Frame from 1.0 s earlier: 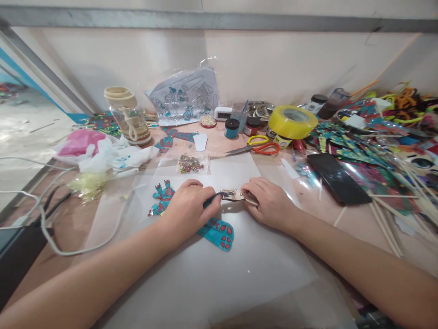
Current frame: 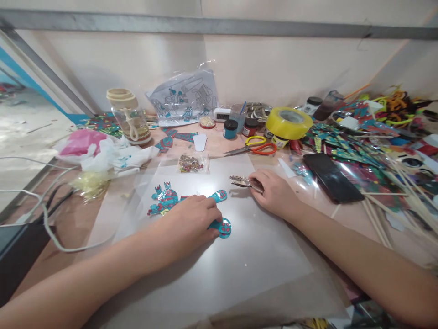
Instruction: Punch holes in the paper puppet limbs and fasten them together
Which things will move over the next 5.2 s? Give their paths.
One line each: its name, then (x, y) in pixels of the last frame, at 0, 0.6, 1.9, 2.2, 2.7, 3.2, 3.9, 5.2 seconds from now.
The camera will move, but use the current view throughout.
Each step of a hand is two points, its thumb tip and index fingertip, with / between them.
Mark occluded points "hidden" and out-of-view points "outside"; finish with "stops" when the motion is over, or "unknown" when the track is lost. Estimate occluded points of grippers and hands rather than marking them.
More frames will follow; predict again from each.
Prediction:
metal hole punch pliers: (244, 183) (243, 183) (238, 196) (238, 197) (238, 196) (237, 196) (238, 196) (247, 182)
left hand: (217, 228)/(218, 224) (217, 220)/(220, 220) (218, 198)/(218, 200) (219, 199)/(220, 202) (220, 199)/(219, 206) (221, 199)/(220, 206) (220, 201)/(221, 205) (220, 209)/(220, 216)
right hand: (253, 187)/(249, 183) (253, 186)/(250, 184) (242, 199)/(244, 196) (242, 198)/(246, 199) (246, 197)/(246, 199) (246, 199)/(247, 199) (247, 197)/(247, 199) (249, 188)/(254, 183)

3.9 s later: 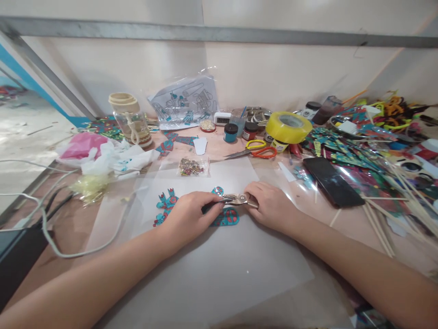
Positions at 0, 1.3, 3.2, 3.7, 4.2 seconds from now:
metal hole punch pliers: (238, 200) (248, 186) (249, 179) stops
teal and red puppet limb piece: (185, 140) (185, 140) (185, 140) (189, 138) (194, 137)
left hand: (221, 205)/(222, 209) (221, 214)/(221, 221) (182, 140)/(180, 134) (199, 143)/(200, 139) (196, 138)/(195, 133)
right hand: (247, 201)/(248, 203) (250, 192)/(254, 187) (253, 182)/(250, 177) stops

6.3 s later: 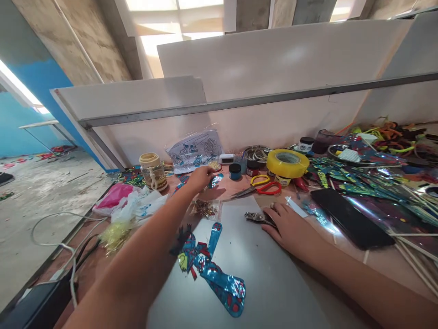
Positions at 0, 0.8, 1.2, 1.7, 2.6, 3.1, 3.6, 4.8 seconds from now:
metal hole punch pliers: (258, 218) (260, 216) (266, 212) (260, 217) (255, 230) (250, 236) (245, 245) (251, 240)
teal puppet body with legs: (207, 266) (207, 266) (207, 266) (206, 266) (206, 274) (206, 275) (205, 279) (204, 286)
teal puppet sleeve with yellow hand: (216, 180) (234, 259) (227, 245) (254, 248) (252, 249) (247, 253) (240, 264) (243, 277)
left hand: (215, 175)/(216, 174) (227, 212)/(222, 216) (228, 223)/(220, 225) (214, 240)/(202, 234) (236, 248)/(235, 232) (239, 253)/(237, 246) (242, 258)/(240, 243) (241, 273)/(232, 254)
right hand: (263, 224)/(262, 213) (270, 223)/(268, 218) (261, 227)/(259, 220) (265, 228)/(259, 218) (260, 235)/(258, 229) (252, 247)/(253, 243) (245, 262)/(246, 255) (250, 255)/(252, 248)

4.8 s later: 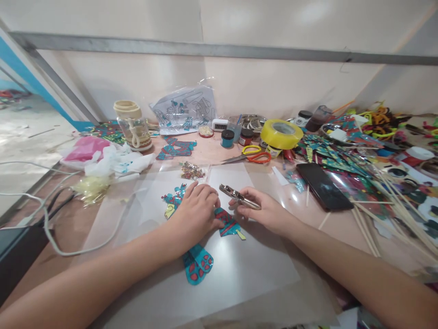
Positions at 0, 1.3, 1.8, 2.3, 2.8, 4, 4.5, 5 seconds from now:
metal hole punch pliers: (237, 196) (241, 188) (239, 192) (237, 197) (238, 200) (239, 203) stops
teal puppet sleeve with yellow hand: (228, 223) (219, 206) (220, 204) (221, 212) (224, 216) (226, 220) (229, 222) (225, 215)
left hand: (223, 224)/(218, 209) (215, 190)/(206, 207) (214, 196)/(211, 207) (218, 199)/(216, 209) (220, 203)/(214, 216) (222, 207)/(216, 221) (224, 209)/(216, 222) (221, 206)/(214, 218)
right hand: (235, 208)/(237, 204) (243, 201)/(236, 191) (246, 200)/(242, 188) (243, 204)/(239, 197) (241, 207)/(241, 201) (236, 210)/(244, 209) (248, 206)/(248, 211) (244, 210)/(243, 211)

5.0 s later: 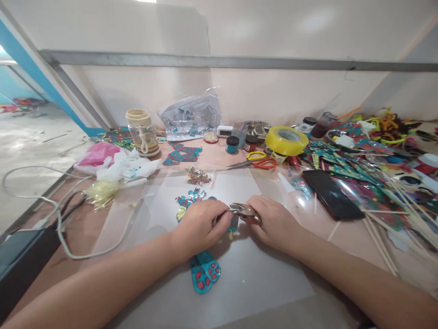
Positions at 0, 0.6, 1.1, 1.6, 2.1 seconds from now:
metal hole punch pliers: (244, 211) (248, 197) (252, 200) (240, 199) (240, 199)
teal puppet sleeve with yellow hand: (231, 222) (231, 224) (228, 236) stops
left hand: (228, 213)/(221, 225) (229, 208)/(214, 222) (226, 212)/(223, 201) (198, 181)/(201, 175) (151, 140)/(127, 124)
right hand: (250, 217)/(249, 219) (249, 207)/(252, 203) (262, 211)/(260, 207) (235, 190)/(228, 193) (240, 200)/(228, 193)

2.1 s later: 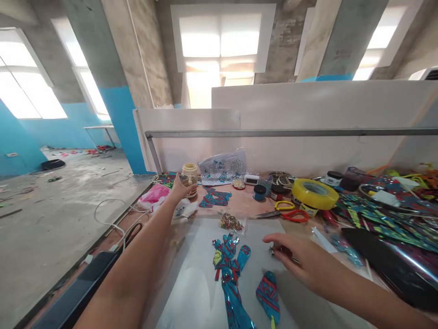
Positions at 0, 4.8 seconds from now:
clear bottle with cream lid: (190, 180) outside
left hand: (196, 186)/(181, 173) outside

